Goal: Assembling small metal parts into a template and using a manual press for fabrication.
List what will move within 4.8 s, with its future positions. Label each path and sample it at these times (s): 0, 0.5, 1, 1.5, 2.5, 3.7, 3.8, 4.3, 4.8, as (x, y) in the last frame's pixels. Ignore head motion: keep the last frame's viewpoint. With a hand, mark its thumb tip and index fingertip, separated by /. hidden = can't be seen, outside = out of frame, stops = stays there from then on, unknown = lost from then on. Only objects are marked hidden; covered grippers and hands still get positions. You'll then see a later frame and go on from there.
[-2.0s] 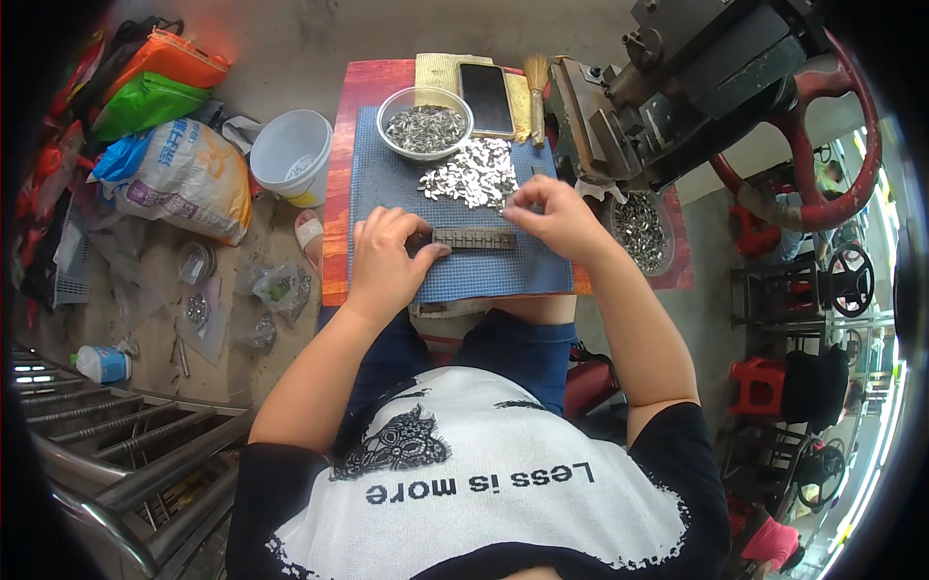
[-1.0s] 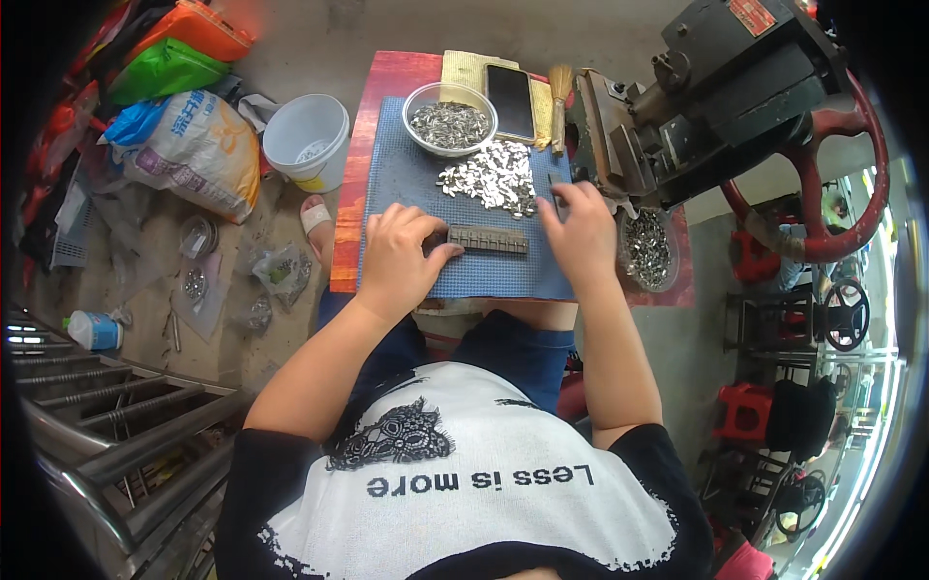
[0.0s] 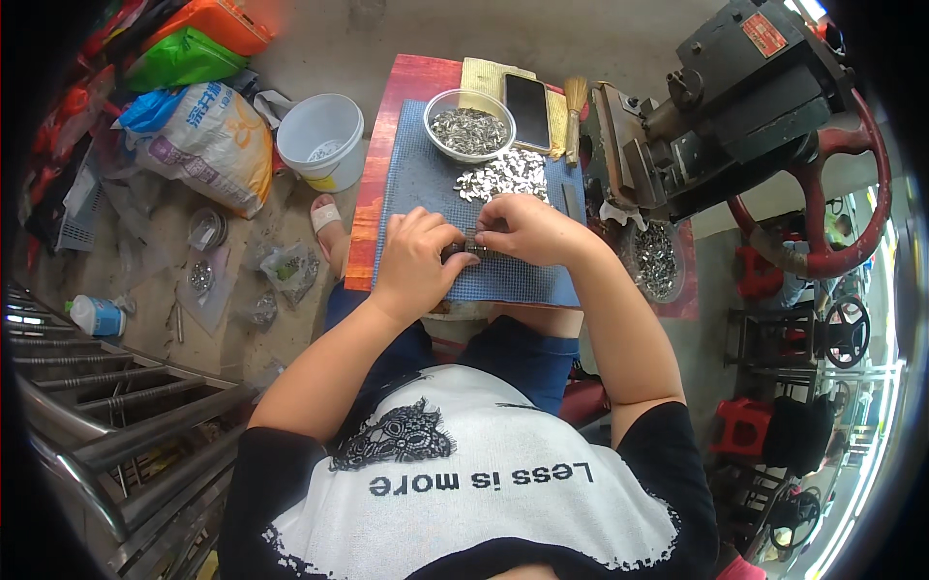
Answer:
slotted metal template bar: (476, 248) (500, 248) (501, 247) (491, 249) (637, 170) (634, 174) (641, 173) (634, 167) (628, 144)
flat gray metal cover strip: (570, 202) (572, 204) (508, 238) (498, 241) (650, 166) (646, 173) (655, 172) (644, 166) (637, 143)
left hand: (472, 259)/(459, 247) (469, 252)/(457, 242) (462, 234)/(458, 231) (471, 241)/(458, 233) (626, 217)/(613, 121) (644, 218)/(623, 115) (643, 219)/(620, 114) (641, 206)/(610, 105) (644, 185)/(619, 90)
right hand: (479, 244)/(484, 233) (564, 217)/(580, 213) (523, 252)/(523, 231) (511, 259)/(508, 240) (654, 182)/(666, 181) (656, 168)/(653, 175) (693, 178)/(700, 191) (822, 243)/(845, 260) (824, 242)/(837, 248)

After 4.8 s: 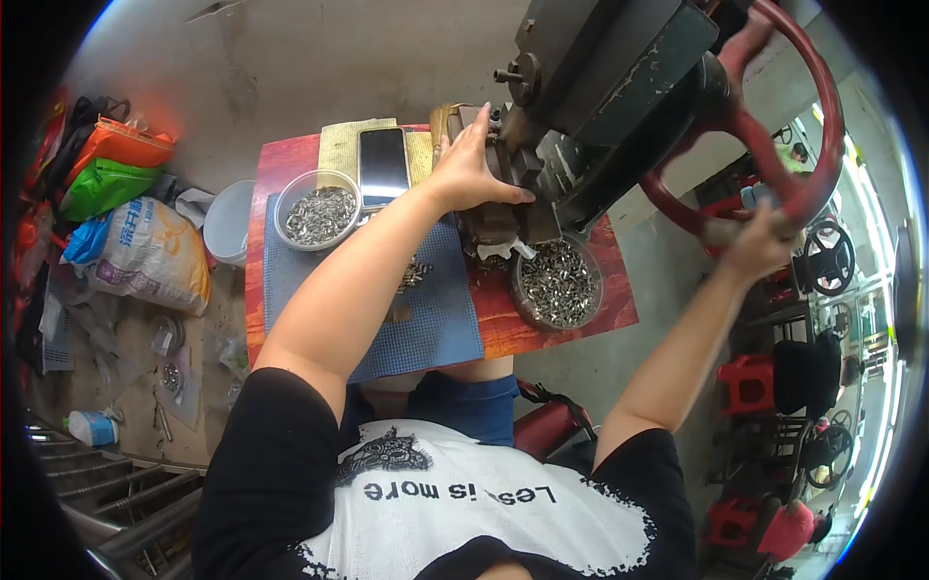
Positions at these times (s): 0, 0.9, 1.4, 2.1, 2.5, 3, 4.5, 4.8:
slotted metal template bar: (501, 162) (532, 205) (572, 269) (549, 234) (364, 319) stops
flat gray metal cover strip: (505, 159) (537, 200) (565, 270) (439, 273) (414, 257) stops
left hand: (529, 203)/(481, 106) (546, 248)/(499, 133) (553, 311)/(567, 202) (429, 283)/(416, 235) (351, 316)/(344, 298) (343, 303)/(338, 288) (352, 297)/(352, 289) (352, 294)/(350, 285)
right hand: (771, 191)/(789, 193) (707, 221)/(722, 228) (589, 264)/(588, 264) (549, 257)/(539, 255) (387, 317)/(387, 299) (376, 281)/(379, 270) (418, 282)/(417, 270) (407, 299)/(407, 288)

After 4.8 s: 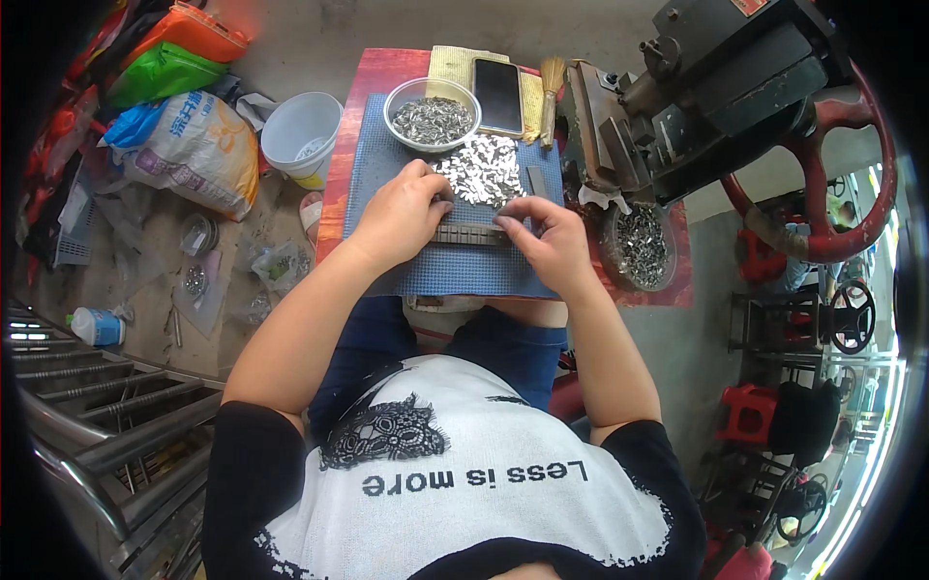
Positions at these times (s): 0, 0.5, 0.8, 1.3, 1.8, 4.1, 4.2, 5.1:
left hand: (444, 207)/(442, 198) (437, 208)/(436, 198) (436, 209)/(435, 199) (437, 211)/(434, 200) (428, 206)/(435, 202) (435, 193)/(433, 184) (436, 194)/(433, 185) (441, 232)/(438, 221)
right hand: (504, 224)/(504, 213) (513, 227)/(514, 217) (510, 214)/(513, 206) (491, 238)/(491, 230) (488, 213)/(487, 204) (474, 235)/(471, 225) (474, 236)/(472, 226) (468, 219)/(474, 210)

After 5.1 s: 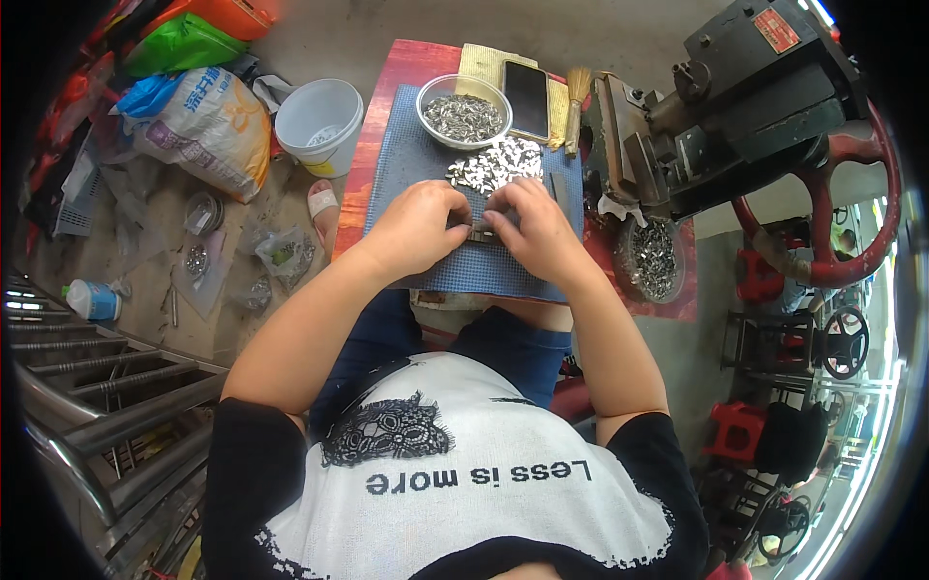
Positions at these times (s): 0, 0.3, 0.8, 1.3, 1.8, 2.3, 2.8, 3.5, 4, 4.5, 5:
small silver metal piece: hidden hidden hidden hidden hidden hidden hidden (488, 110) (472, 103) (470, 96) (476, 88)
left hand: (462, 229)/(459, 219) (457, 226)/(458, 216) (454, 241)/(456, 221) (442, 233)/(441, 202) (428, 207)/(427, 193) (448, 234)/(447, 214) (444, 136)/(452, 109) (473, 125)/(477, 115) (468, 125)/(473, 112) (474, 111)/(470, 103) (479, 111)/(468, 104)
right hand: (490, 218)/(496, 211) (482, 235)/(485, 225) (491, 239)/(490, 229) (612, 249)/(615, 229) (637, 357)/(638, 350) (663, 316)/(665, 307) (519, 173)/(520, 162) (489, 116)/(499, 121) (474, 105)/(484, 115) (468, 94)/(472, 102) (475, 92)/(473, 100)

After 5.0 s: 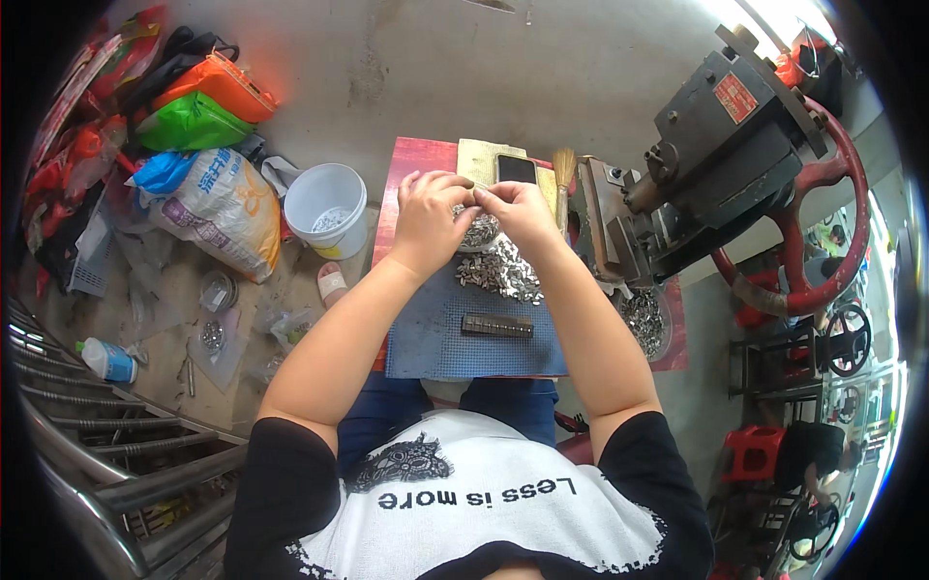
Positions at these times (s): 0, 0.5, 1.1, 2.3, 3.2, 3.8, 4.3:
slotted metal template bar: (498, 326) (498, 326) (470, 321) (477, 320) (496, 322) stops
small silver metal piece: (475, 190) (468, 303) (472, 313) hidden hidden hidden hidden
left hand: (479, 213)/(469, 207) (462, 310)/(455, 288) (471, 328)/(458, 317) (471, 329)/(458, 315) (469, 328)/(457, 315) (470, 329)/(458, 316) (466, 320)/(458, 310)
right hand: (474, 193)/(472, 199) (468, 309)/(478, 302) (475, 313)/(481, 304) (490, 316)/(500, 309) (521, 320)/(527, 313) (496, 218)/(501, 214) (557, 293)/(566, 286)

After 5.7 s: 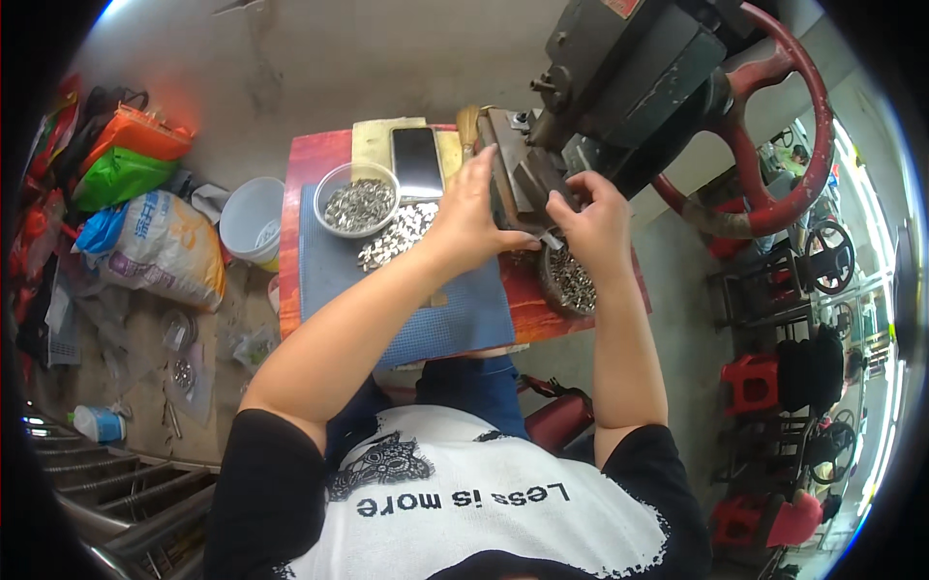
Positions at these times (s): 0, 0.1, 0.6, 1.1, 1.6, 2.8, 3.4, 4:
slotted metal template bar: (533, 188) (531, 184) (535, 194) (538, 194) (532, 172) (535, 197) (542, 199) (611, 257)
flat gray metal cover strip: (539, 183) (538, 178) (541, 191) (542, 192) (536, 170) (539, 193) (546, 195) (547, 242)
left hand: (531, 244)/(486, 146) (543, 242)/(498, 144) (549, 235)/(511, 150) (554, 236)/(502, 145) (551, 203)/(502, 109) (556, 241)/(493, 144) (558, 239)/(511, 136) (546, 296)/(547, 188)
right hand: (548, 200)/(563, 192) (547, 198)/(563, 190) (560, 180)/(561, 184) (736, 213)/(780, 235) (797, 181)/(827, 175) (731, 199)/(754, 209) (564, 206)/(565, 183) (614, 251)/(609, 254)

